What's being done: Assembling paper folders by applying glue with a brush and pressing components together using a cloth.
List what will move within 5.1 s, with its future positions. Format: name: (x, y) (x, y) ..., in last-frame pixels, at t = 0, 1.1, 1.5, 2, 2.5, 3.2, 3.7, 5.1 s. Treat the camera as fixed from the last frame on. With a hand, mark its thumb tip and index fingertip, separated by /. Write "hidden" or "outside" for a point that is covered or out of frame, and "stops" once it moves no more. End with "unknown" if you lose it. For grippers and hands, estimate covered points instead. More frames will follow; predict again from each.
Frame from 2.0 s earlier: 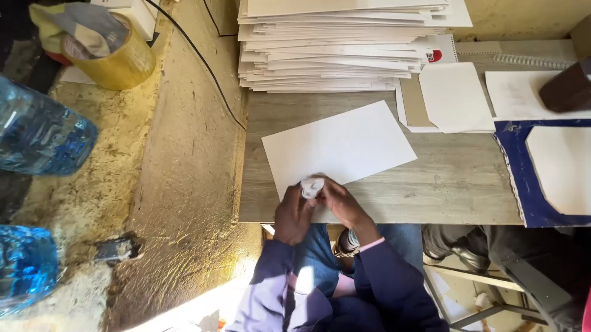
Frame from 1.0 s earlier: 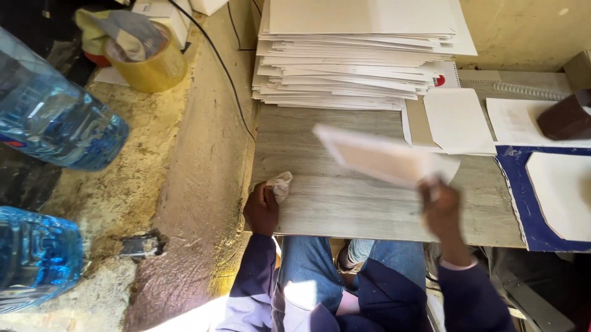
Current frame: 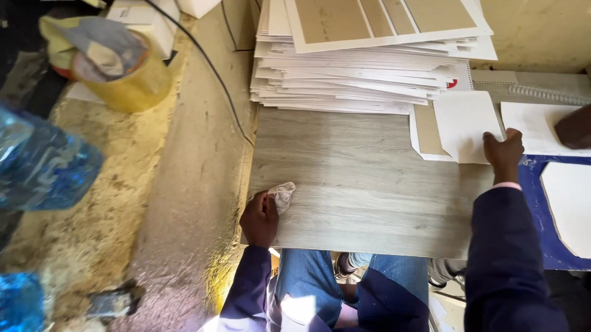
white folder cover with brown cardboard panels: (456, 127) (439, 211) (381, 252) (392, 238) (367, 237) (355, 211) stops
crumpled white cloth: (282, 196) (347, 138) stops
left hand: (269, 199)/(271, 194) (370, 240)/(341, 259) (342, 258)/(343, 254) (325, 228)/(329, 222) (294, 191)/(293, 189) (291, 174)/(293, 164) (344, 182)/(345, 172) (330, 184)/(330, 177)
right hand: (488, 134)/(508, 131) (488, 235)/(489, 218) (432, 249)/(417, 238) (432, 212)/(413, 206) (433, 199)/(430, 198) (393, 179)/(393, 169) (350, 189)/(357, 172) (366, 185)/(391, 168)

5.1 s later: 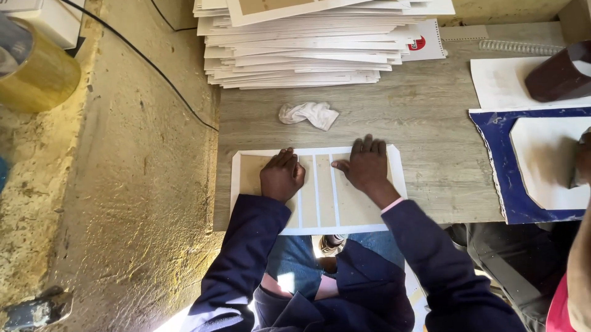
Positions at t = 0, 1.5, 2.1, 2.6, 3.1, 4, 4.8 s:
white folder cover with brown cardboard panels: (319, 191) (317, 192) (315, 193) (318, 245) (348, 225) (311, 177) (310, 183)
crumpled white cloth: (309, 114) (378, 132) (252, 126) (276, 99) stops
left hand: (297, 164)/(297, 157) (274, 161)/(274, 153) (305, 192)/(296, 205) (274, 226)/(268, 221) (328, 234)/(320, 217) (290, 145)/(287, 135) (302, 159)/(306, 147)
right hand: (335, 162)/(359, 141) (381, 149)/(381, 144) (261, 142)/(262, 122) (341, 178)/(341, 172) (325, 172)/(321, 159) (320, 152)/(329, 134) (308, 156)/(308, 143)

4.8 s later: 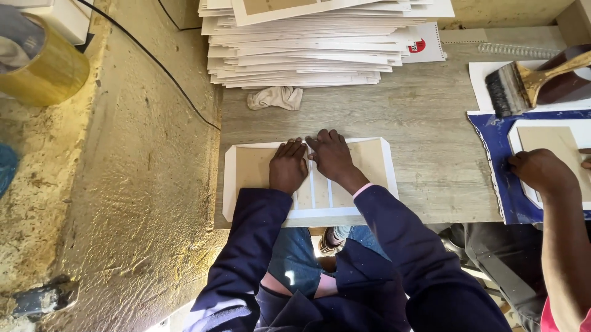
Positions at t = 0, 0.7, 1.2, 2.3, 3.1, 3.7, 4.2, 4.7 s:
white folder cover with brown cardboard panels: (310, 181) (310, 178) (310, 178) (310, 176) (307, 211) (323, 204) stops
crumpled white cloth: (275, 98) (275, 98) (275, 98) (362, 110) (362, 96) stops
left hand: (302, 157)/(306, 145) (283, 154)/(284, 144) (276, 153)/(277, 144) (263, 153)/(265, 152) (255, 185)/(247, 162) (269, 135)/(272, 125) (276, 124)/(278, 118) (271, 129)/(272, 123)
right hand: (308, 154)/(308, 141) (316, 157)/(337, 135) (327, 157)/(355, 139) (370, 114)/(376, 112) (335, 158)/(328, 156) (356, 121)/(353, 116) (364, 119)/(366, 115) (364, 125)/(361, 122)

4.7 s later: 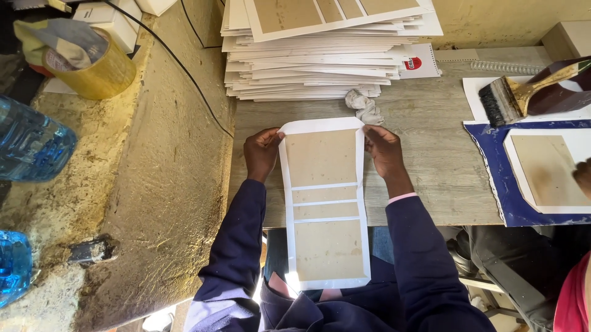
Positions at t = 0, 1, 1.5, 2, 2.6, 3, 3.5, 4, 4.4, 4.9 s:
crumpled white cloth: (364, 107) (364, 107) (364, 107) (364, 107) (364, 107) (364, 107) (361, 107) (303, 128) (363, 112) (363, 112)
left hand: (281, 133)/(282, 128) (285, 143)/(285, 135) (286, 148)/(287, 145) (281, 137)/(282, 136) (295, 156)/(293, 148) (292, 155)/(291, 147) (294, 153)/(292, 145) (289, 157)/(288, 160) (277, 152)/(285, 150) (264, 164)/(272, 161)
right hand: (366, 130)/(363, 127) (365, 135)/(365, 136) (368, 139)/(369, 142) (347, 132)/(342, 127) (303, 153)/(307, 149) (311, 155)/(332, 134) (372, 119)/(371, 111) (313, 145)/(316, 146) (306, 206)/(295, 210) (294, 251)/(299, 242)

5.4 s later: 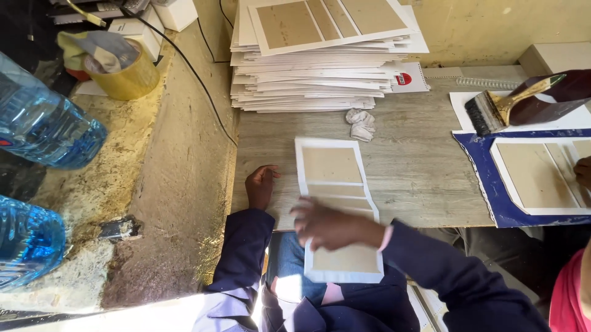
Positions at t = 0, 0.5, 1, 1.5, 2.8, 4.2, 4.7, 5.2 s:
white folder cover with brown cardboard panels: (336, 203) (333, 201) (329, 209) (328, 206) (328, 216) stops
crumpled white cloth: (360, 124) (360, 124) (360, 124) (360, 124) (360, 124) (360, 124) (320, 130) (310, 132)
left hand: (269, 171)/(277, 167) (270, 143)/(287, 144) (283, 150)/(290, 148) (290, 141)/(292, 138) (289, 150)/(293, 148) (310, 158)/(304, 142) (314, 163)/(317, 155) (315, 168)/(314, 166)
right hand: (309, 256)/(306, 244) (372, 131)/(377, 135) (356, 138)/(355, 135) (369, 140)/(364, 137) (363, 150)/(356, 145) (323, 163)/(339, 153) (317, 151)/(314, 148) (315, 155)/(316, 155)

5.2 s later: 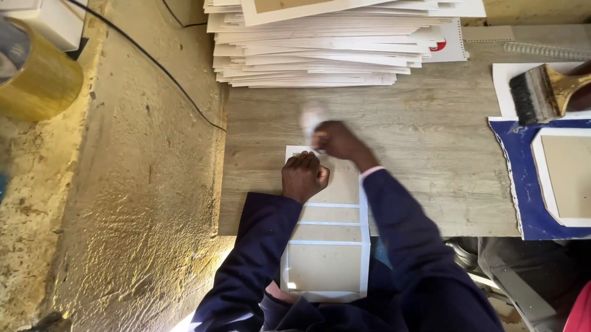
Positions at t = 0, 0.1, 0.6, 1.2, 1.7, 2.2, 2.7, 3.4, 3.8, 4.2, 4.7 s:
white folder cover with brown cardboard panels: (327, 223) (326, 224) (327, 226) (324, 213) (318, 174) (318, 161) (314, 163) (326, 174) stops
crumpled white cloth: (313, 123) (283, 122) (405, 138) (408, 142) (417, 148) (370, 164) (355, 107) (379, 135) (377, 170) (365, 146) (355, 128)
left hand: (317, 168)/(317, 164) (316, 171)/(316, 168) (264, 221)/(265, 243) (308, 192)/(299, 175) (336, 212)/(356, 175) (316, 175)/(293, 147) (313, 173)/(294, 148) (320, 184)/(301, 158) stops
right hand: (318, 147)/(320, 147) (290, 148)/(290, 149) (402, 158)/(403, 158) (405, 159)/(402, 158) (418, 159)/(418, 158) (353, 183)/(351, 179) (334, 120)/(335, 121) (352, 146)/(353, 148) (350, 191)/(351, 194) (336, 158)/(337, 161) (328, 137)/(327, 141)

